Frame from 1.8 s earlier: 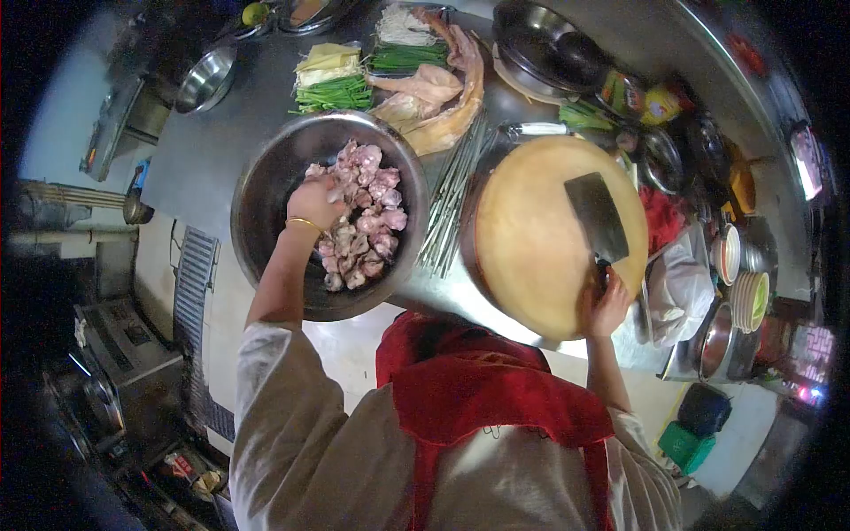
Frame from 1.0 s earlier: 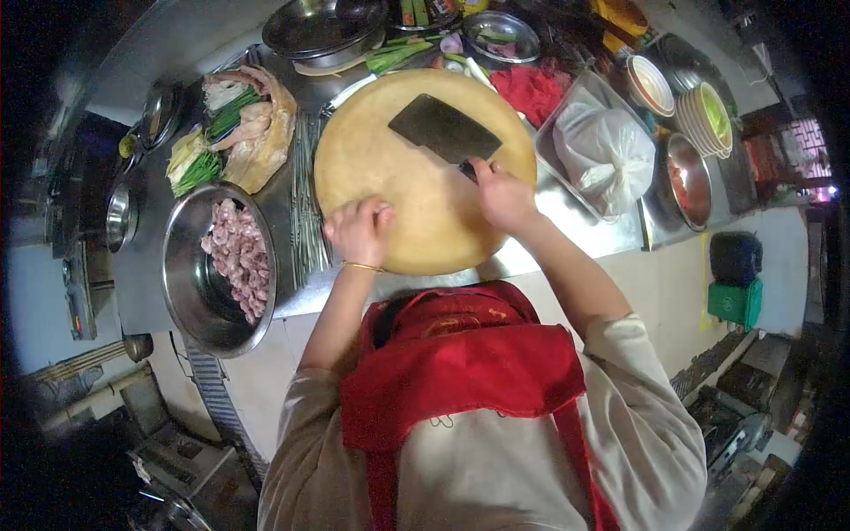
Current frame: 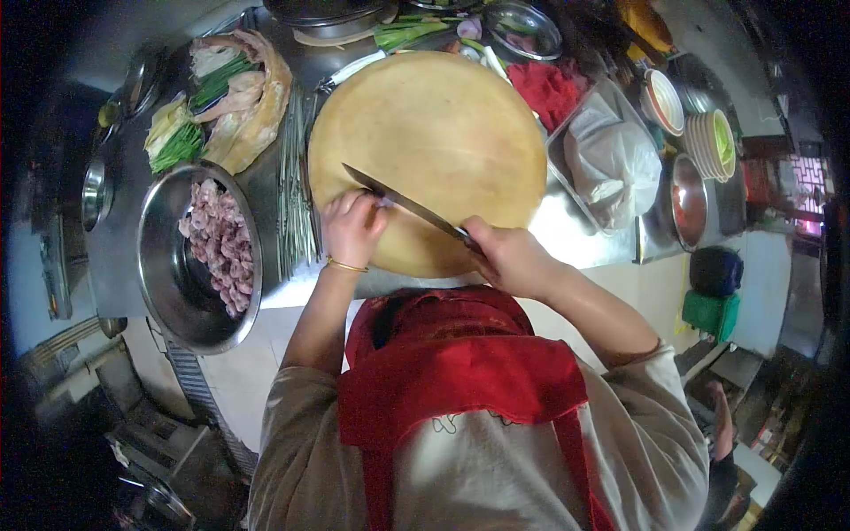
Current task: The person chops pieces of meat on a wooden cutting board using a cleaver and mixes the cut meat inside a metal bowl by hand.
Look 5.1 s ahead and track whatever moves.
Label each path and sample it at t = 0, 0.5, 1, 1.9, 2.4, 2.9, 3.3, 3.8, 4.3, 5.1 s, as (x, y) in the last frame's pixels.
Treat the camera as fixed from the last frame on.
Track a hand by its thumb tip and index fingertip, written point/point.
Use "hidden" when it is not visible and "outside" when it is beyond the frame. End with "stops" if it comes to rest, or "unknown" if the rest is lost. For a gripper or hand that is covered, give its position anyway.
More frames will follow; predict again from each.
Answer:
steel cleaver: (412, 207) (393, 189) (507, 178) (499, 182) (454, 209) (444, 230) (436, 233) (519, 204) (521, 195) (502, 191)
small raw meat piece: (381, 202) (380, 199) (399, 189) hidden hidden hidden hidden hidden hidden hidden
small raw meat piece: hidden hidden hidden (206, 256) (400, 213) (399, 215) (396, 216) (428, 213) hidden hidden
left hand: (379, 211)/(373, 200) (379, 209)/(371, 194) (410, 197)/(400, 188) (209, 258)/(207, 250) (404, 218)/(393, 205) (400, 221)/(394, 210) (398, 220)/(391, 213) (436, 224)/(428, 191) (193, 256)/(184, 259) (383, 224)/(378, 196)
right hand: (471, 256)/(466, 230) (442, 237)/(446, 218) (535, 245)/(537, 224) (531, 242)/(532, 231) (508, 283)/(511, 255) (493, 292)/(498, 271) (484, 292)/(490, 270) (549, 277)/(551, 262) (542, 254)/(544, 241) (531, 260)/(535, 240)

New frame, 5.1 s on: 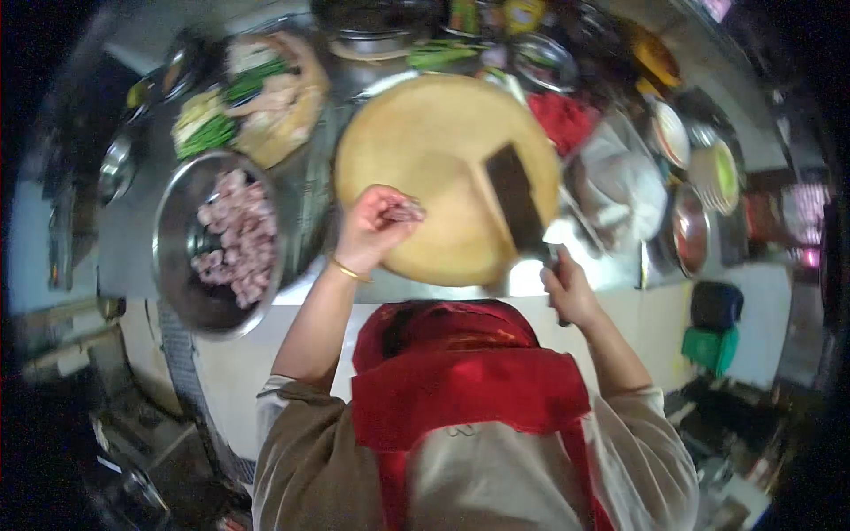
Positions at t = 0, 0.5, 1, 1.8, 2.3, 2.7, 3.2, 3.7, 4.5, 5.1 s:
steel cleaver: (518, 207) (482, 238) (476, 244) (504, 264) (547, 214) (543, 212) (538, 210) (529, 203) (476, 251) (444, 218)
small raw meat piece: (404, 212) (444, 229) (436, 232) (435, 227) (409, 218) hidden hidden hidden hidden hidden
small raw meat piece: hidden hidden hidden hidden hidden hidden (205, 215) (454, 208) (431, 232) (428, 228)
left hand: (409, 225)/(407, 198) (442, 238)/(440, 229) (439, 237)/(434, 227) (439, 237)/(434, 210) (408, 215)/(392, 202) (217, 232)/(206, 224) (206, 223)/(199, 221) (462, 223)/(457, 195) (426, 238)/(425, 227) (427, 233)/(423, 225)
right hand: (542, 272)/(546, 255) (530, 297)/(530, 269) (526, 310)/(525, 282) (551, 321)/(553, 302) (554, 275)/(556, 262) (554, 266)/(557, 254) (553, 270)/(557, 259) (550, 269)/(557, 256) (526, 309)/(526, 283) (487, 276)/(492, 256)

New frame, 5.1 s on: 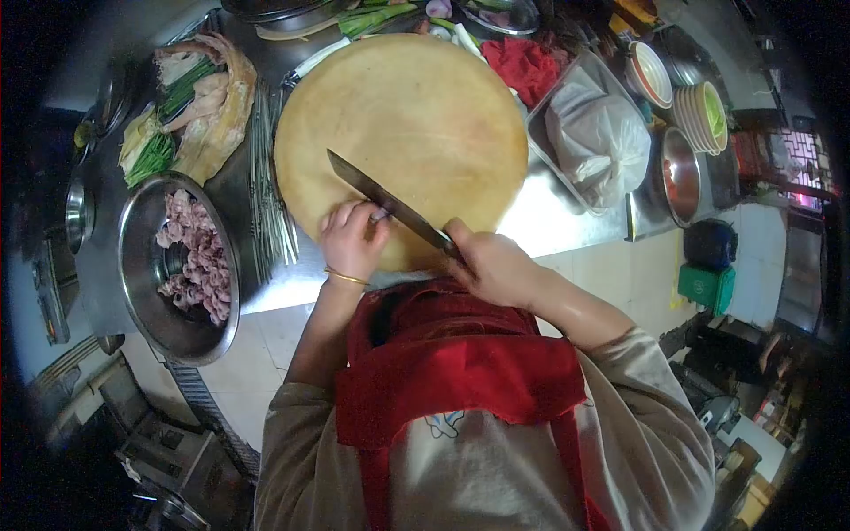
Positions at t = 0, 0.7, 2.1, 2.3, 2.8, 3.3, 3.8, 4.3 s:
steel cleaver: (392, 204) (480, 260) (492, 187) (456, 195) (436, 236) (403, 216) (501, 195) (515, 193)
small raw meat piece: hidden hidden (261, 220) (386, 213) (385, 213) (386, 216) (413, 195) hidden
left hand: (380, 219)/(374, 212) (389, 230)/(372, 208) (262, 229)/(263, 218) (391, 217)/(377, 205) (383, 224)/(376, 211) (382, 223)/(376, 214) (414, 215)/(401, 184) (185, 248)/(174, 257)
right hand: (449, 264)/(453, 239) (541, 313)/(542, 291) (524, 256)/(526, 242) (503, 266)/(507, 237) (496, 294)/(495, 264) (456, 270)/(465, 251) (531, 275)/(535, 258) (531, 256)/(536, 239)

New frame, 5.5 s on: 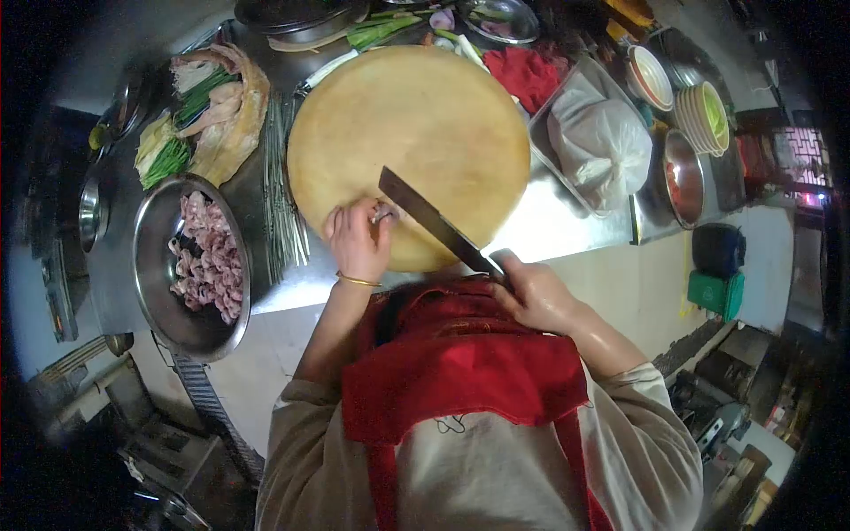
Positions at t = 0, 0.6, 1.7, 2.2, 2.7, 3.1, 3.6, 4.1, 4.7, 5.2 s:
steel cleaver: (437, 224) (414, 219) (503, 196) (498, 194) (498, 186) (447, 211) (414, 210) (422, 225) (399, 216) (496, 205)
small raw meat piece: hidden hidden hidden hidden (228, 217) (375, 209) (371, 203) (379, 209) (377, 215) (398, 207)
left hand: (387, 218)/(378, 210) (385, 219)/(377, 209) (219, 221)/(210, 224) (198, 205)/(192, 204) (242, 223)/(233, 202) (382, 213)/(364, 191) (373, 213)/(367, 200) (379, 215)/(373, 207) (375, 213)/(369, 210) (407, 220)/(395, 204)
right hand: (495, 289)/(495, 261) (471, 279)/(475, 255) (524, 260)/(526, 240) (519, 258)/(525, 247) (523, 250)/(529, 242) (495, 276)/(500, 253) (463, 269)/(471, 250) (470, 288)/(479, 268) (448, 275)/(460, 259) (517, 280)/(521, 262)

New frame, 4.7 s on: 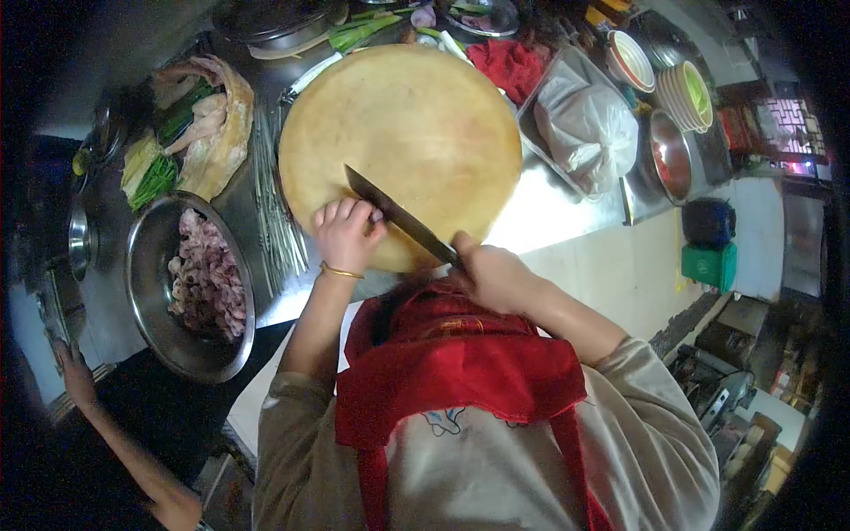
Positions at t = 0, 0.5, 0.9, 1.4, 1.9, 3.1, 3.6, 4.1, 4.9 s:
steel cleaver: (400, 216) (493, 197) (505, 198) (495, 193) (453, 200) (458, 244) (497, 184) (492, 188) (488, 186)
small raw meat piece: (376, 216) (395, 207) hidden hidden hidden hidden hidden hidden hidden
small raw meat piece: hidden hidden hidden hidden (386, 219) (386, 223) (445, 221) (188, 261) hidden
left hand: (374, 215)/(367, 213) (406, 219)/(392, 204) (199, 260)/(187, 254) (169, 244)/(164, 239) (391, 228)/(380, 223) (389, 234)/(377, 213) (451, 240)/(441, 210) (197, 257)/(179, 254) (231, 242)/(230, 207)
right hand: (454, 271)/(464, 254) (520, 269)/(522, 252) (524, 259)/(526, 249) (515, 256)/(520, 247) (503, 269)/(507, 242) (517, 295)/(518, 276) (521, 252)/(526, 236) (516, 254)/(522, 239) (517, 254)/(522, 243)

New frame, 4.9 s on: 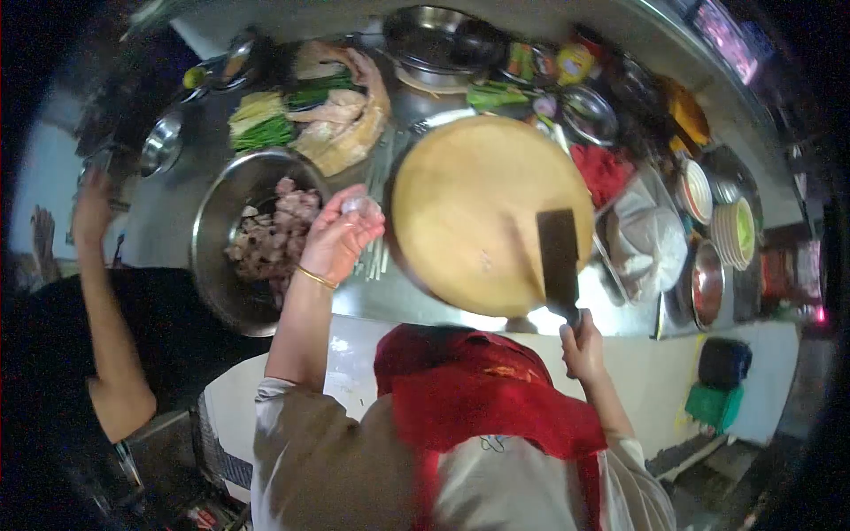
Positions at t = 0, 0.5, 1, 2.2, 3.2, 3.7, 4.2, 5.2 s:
steel cleaver: (559, 265) (521, 277) (508, 287) (567, 288) (566, 277) (563, 268) (513, 294) (510, 291)
small raw meat piece: (357, 207) (468, 263) (467, 265) (482, 254) hidden hidden hidden hidden
left hand: (352, 214)/(360, 187) (471, 273)/(462, 255) (467, 270)/(465, 259) (482, 271)/(478, 244) (285, 177)/(277, 174) (471, 276)/(475, 259) (470, 271)/(466, 266) (465, 275)/(457, 261)
right hand: (564, 328)/(571, 321) (552, 346)/(560, 328) (541, 347)/(549, 328) (584, 354)/(593, 344) (574, 336)/(581, 329) (574, 332)/(583, 322) (550, 350)/(556, 330) (549, 344)/(555, 328)

